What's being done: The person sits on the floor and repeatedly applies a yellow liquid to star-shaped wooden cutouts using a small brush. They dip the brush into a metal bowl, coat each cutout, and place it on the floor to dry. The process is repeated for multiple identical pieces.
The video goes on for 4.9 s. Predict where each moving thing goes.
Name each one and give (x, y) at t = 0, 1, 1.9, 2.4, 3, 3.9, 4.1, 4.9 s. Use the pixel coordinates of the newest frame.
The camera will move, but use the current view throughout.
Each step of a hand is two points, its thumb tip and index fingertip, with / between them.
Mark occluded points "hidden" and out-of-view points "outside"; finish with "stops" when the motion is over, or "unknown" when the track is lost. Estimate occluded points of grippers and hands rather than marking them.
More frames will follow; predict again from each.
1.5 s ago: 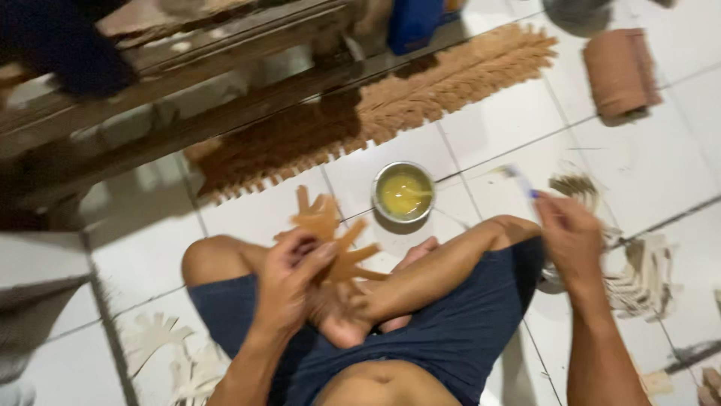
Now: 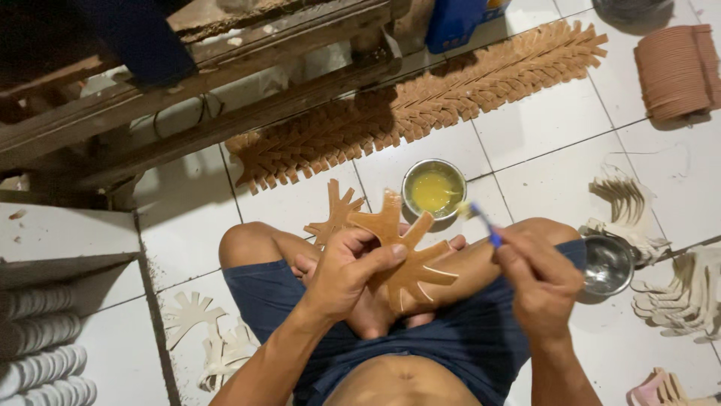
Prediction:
blue toothbrush: (491, 233) (498, 238) (489, 232) (462, 223) (464, 240) (463, 231) (459, 235) (485, 213)
tan star-shaped cutout: (403, 259) (385, 242) (374, 229) (379, 242) (381, 241) (366, 225) (373, 229) (359, 217)
left hand: (399, 253)/(411, 236) (402, 256)/(411, 236) (395, 237)/(396, 214) (396, 256)/(406, 238) (397, 257)/(405, 232) (383, 228)/(382, 199) (388, 233)/(390, 205) (367, 220)/(368, 189)
right hand: (510, 247)/(504, 229) (515, 249)/(509, 231) (504, 246)/(499, 229) (481, 232)/(477, 211) (482, 247)/(472, 230) (477, 248)/(472, 230) (480, 246)/(471, 230) (503, 227)/(494, 214)

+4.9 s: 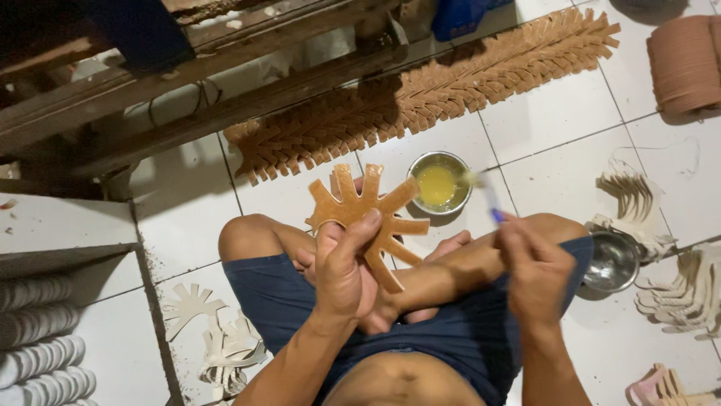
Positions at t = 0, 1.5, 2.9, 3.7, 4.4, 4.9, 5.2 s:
blue toothbrush: (495, 210) (471, 209) (470, 212) (519, 206) (457, 213) (455, 195) (465, 190)
tan star-shaped cutout: (365, 214) (373, 207) (362, 202) (363, 191) (365, 190) (359, 196) (342, 199)
left hand: (374, 217)/(375, 184) (390, 209)/(386, 176) (376, 202)/(389, 212) (382, 195)/(386, 194) (385, 195)/(394, 191) (366, 205)/(375, 206) (361, 205)/(368, 199)
right hand: (512, 225)/(504, 212) (490, 230)/(483, 214) (456, 228)/(447, 220) (529, 221)/(526, 208) (469, 227)/(464, 213) (458, 201)/(458, 191) (473, 201)/(472, 192)

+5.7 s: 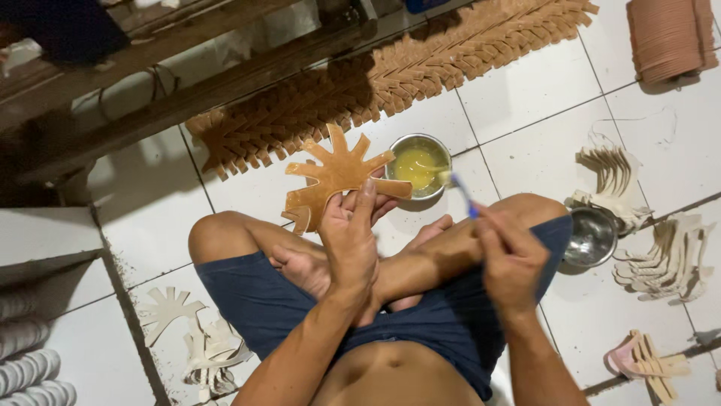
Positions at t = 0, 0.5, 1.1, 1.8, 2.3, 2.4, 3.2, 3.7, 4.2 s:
blue toothbrush: (470, 206) (430, 217) (431, 218) (431, 223) (482, 188) (471, 193) (453, 189) (451, 187) (441, 190)
tan star-shaped cutout: (339, 173) (316, 184) (294, 188) (280, 189) (255, 191) (251, 186) (133, 170) (139, 140) (151, 141)
left hand: (367, 185)/(375, 177) (359, 185)/(364, 174) (350, 183)/(353, 171) (347, 186)/(355, 176) (331, 187)/(337, 179) (326, 188)/(332, 179) (170, 168)/(178, 167) (177, 144)/(189, 145) (186, 141)/(194, 144)
right hand: (483, 226)/(481, 209) (440, 228)/(436, 211) (442, 229)/(439, 214) (441, 234)/(437, 216) (488, 201)/(482, 187) (478, 207)/(473, 193) (457, 198)/(454, 198) (456, 195)/(454, 194) (445, 199)/(444, 199)

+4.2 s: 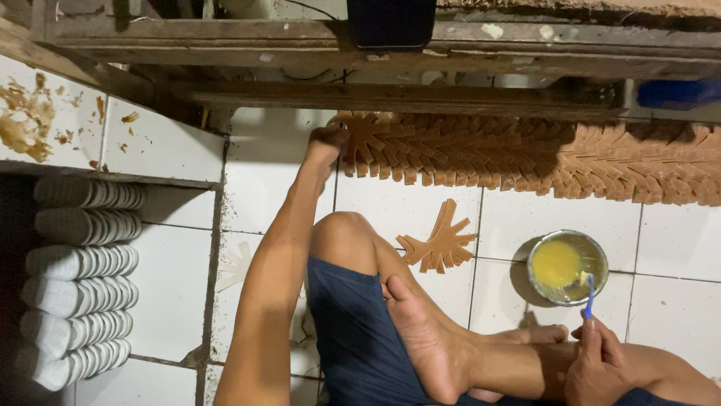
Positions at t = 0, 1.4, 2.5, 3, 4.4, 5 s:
blue toothbrush: (588, 309) (588, 281) outside (687, 384) outside (657, 350)
tan star-shaped cutout: (358, 138) (409, 164) stops
tan star-shaped cutout: (440, 242) (451, 242) outside outside (572, 393) (561, 391)
left hand: (351, 127)/(354, 132) (461, 237)/(451, 220) outside/(626, 370) outside/(628, 376) outside/(613, 388) (585, 395)/(601, 377)
right hand: (590, 323)/(585, 320) (595, 292)/(594, 284) outside outside/(704, 393) outside (670, 375)/(673, 355)

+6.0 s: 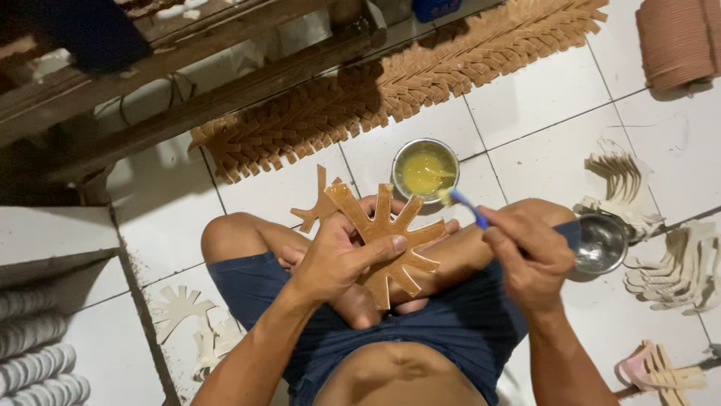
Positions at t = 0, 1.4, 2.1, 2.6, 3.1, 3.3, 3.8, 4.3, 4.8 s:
blue toothbrush: (478, 215) (453, 225) (442, 224) (451, 181) (538, 180) (545, 194) (463, 214) (452, 205) (433, 206)
tan star-shaped cutout: (385, 240) (371, 242) (358, 225) (350, 219) (327, 205) (352, 191) (351, 197) (353, 202) (338, 199)
left hand: (400, 243)/(406, 216) (382, 241)/(401, 215) (368, 217)/(372, 188) (352, 217)/(355, 191) (337, 208)/(337, 187) (361, 196)/(362, 173) (364, 202)/(366, 179) (382, 209)/(383, 179) (366, 216)/(373, 202)
right hand: (492, 229)/(490, 211) (472, 236)/(467, 217) (455, 234)/(453, 215) (459, 188)/(457, 177) (545, 189)/(545, 181) (556, 208)/(548, 206) (467, 225)/(466, 206) (436, 218)/(432, 215) (446, 224)/(442, 202)

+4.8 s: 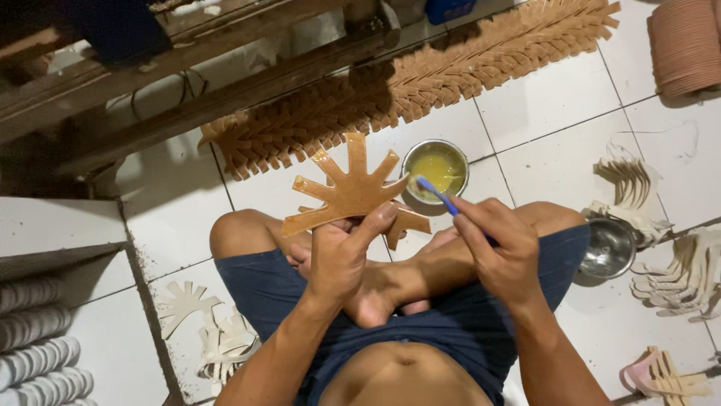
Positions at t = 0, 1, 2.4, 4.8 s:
blue toothbrush: (448, 204) (467, 217) (429, 184) hidden
tan star-shaped cutout: (354, 195) (346, 188) (216, 149) (221, 148)
left hand: (382, 212)/(389, 199) (380, 197)/(380, 178) (198, 148)/(206, 144) (202, 223)/(197, 216)
right hand: (461, 223)/(458, 200) (475, 231)/(471, 210) (435, 194)/(432, 191) (530, 188)/(524, 178)

